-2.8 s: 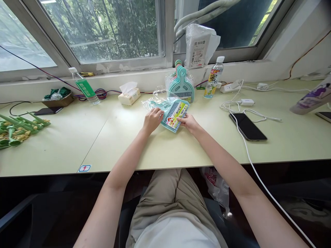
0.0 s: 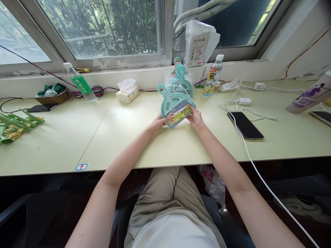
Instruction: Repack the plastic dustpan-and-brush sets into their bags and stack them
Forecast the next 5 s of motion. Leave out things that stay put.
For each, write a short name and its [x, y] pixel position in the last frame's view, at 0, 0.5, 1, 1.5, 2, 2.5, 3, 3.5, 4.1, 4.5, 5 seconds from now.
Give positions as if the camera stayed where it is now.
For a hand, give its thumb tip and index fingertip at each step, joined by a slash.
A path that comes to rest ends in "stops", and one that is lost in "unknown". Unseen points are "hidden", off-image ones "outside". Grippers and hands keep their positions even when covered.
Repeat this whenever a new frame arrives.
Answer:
teal dustpan-and-brush set: [176, 107] [175, 107] [175, 107] [173, 106] [175, 102] [173, 104] [159, 115] [165, 107] [176, 99] stops
clear plastic bag: [175, 101] [175, 102] [174, 102] [171, 101] [172, 101] [170, 104] [159, 115] [165, 107] [176, 100] stops
left hand: [172, 118]/[172, 112] [171, 119]/[171, 112] [171, 119]/[170, 112] [170, 116]/[170, 112] [170, 109]/[166, 105] [153, 101]/[164, 100] [161, 108]/[170, 110] unknown
right hand: [188, 104]/[188, 107] [188, 103]/[188, 107] [187, 103]/[187, 106] [177, 113]/[179, 110] [178, 111]/[180, 107] [177, 112]/[178, 108] [168, 122]/[167, 117] [171, 115]/[171, 112] [179, 108]/[180, 106] stops

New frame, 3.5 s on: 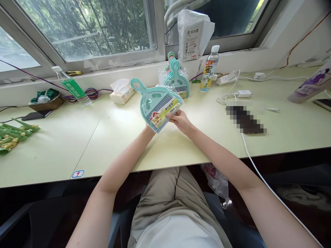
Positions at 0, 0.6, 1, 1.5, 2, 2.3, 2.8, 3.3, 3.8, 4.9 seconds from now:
teal dustpan-and-brush set: [159, 107] [171, 97] [171, 97] [171, 98] [170, 99] [170, 100] [156, 100] [164, 103] [166, 108] [170, 105]
clear plastic bag: [159, 107] [171, 98] [171, 98] [171, 99] [170, 101] [170, 101] [157, 101] [164, 104] [166, 108] [170, 105]
right hand: [166, 115]/[167, 111] [174, 107]/[176, 105] [175, 107]/[177, 104] [174, 108]/[176, 105] [173, 109]/[175, 107] [173, 109]/[175, 107] [184, 104]/[184, 97] [181, 101]/[180, 103] [182, 103]/[181, 104] [182, 105]/[183, 100]

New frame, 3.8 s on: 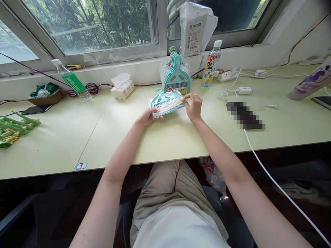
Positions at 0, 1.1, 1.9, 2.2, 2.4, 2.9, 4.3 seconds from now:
teal dustpan-and-brush set: [167, 103] [173, 99] [169, 95] [168, 94] [168, 95] [167, 99] [143, 91]
clear plastic bag: [167, 103] [173, 99] [169, 95] [168, 94] [168, 94] [167, 99] [142, 87]
left hand: [160, 110]/[161, 108] [163, 109]/[156, 100] unknown
right hand: [183, 98]/[182, 99] [183, 100]/[184, 95] [178, 101]/[183, 95] [173, 106]/[182, 96] [174, 104]/[181, 96] [175, 105]/[178, 99] [185, 101]/[183, 99]

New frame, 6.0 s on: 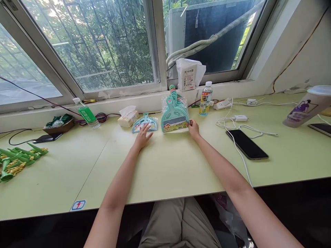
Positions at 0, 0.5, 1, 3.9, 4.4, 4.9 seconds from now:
teal dustpan-and-brush set: [175, 118] [151, 128] [152, 130] [154, 130] [153, 130] [154, 134]
clear plastic bag: [175, 116] [151, 128] [153, 130] [154, 130] [153, 130] [154, 134]
left hand: [153, 132]/[153, 126] [146, 127]/[144, 126] [147, 128]/[146, 126] [148, 128]/[145, 126] [147, 128]/[145, 126] [150, 133]/[150, 131]
right hand: [185, 124]/[186, 122] [179, 126]/[179, 126] [177, 122]/[177, 119] unknown

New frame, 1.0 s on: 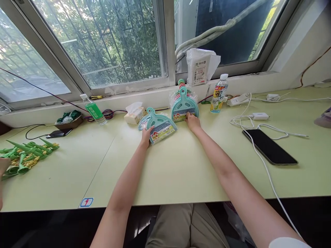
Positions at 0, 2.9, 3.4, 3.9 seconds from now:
left hand: [154, 125]/[152, 124] [154, 126]/[152, 123] [154, 126]/[152, 123] [157, 131]/[158, 128]

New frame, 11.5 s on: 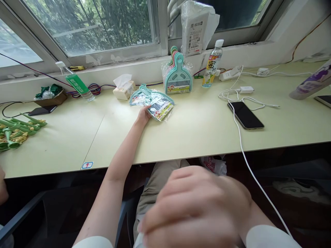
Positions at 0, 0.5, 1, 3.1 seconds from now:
teal dustpan-and-brush set: [159, 105] [158, 105] [158, 105] [167, 102]
clear plastic bag: [159, 106] [159, 106] [158, 107] [125, 101]
left hand: [151, 106]/[150, 101] [151, 106]/[150, 103] [151, 106]/[149, 103] [124, 106]/[112, 102]
right hand: [163, 237]/[145, 246] [174, 169]/[159, 165] [173, 166]/[157, 162] [172, 104]/[178, 101]

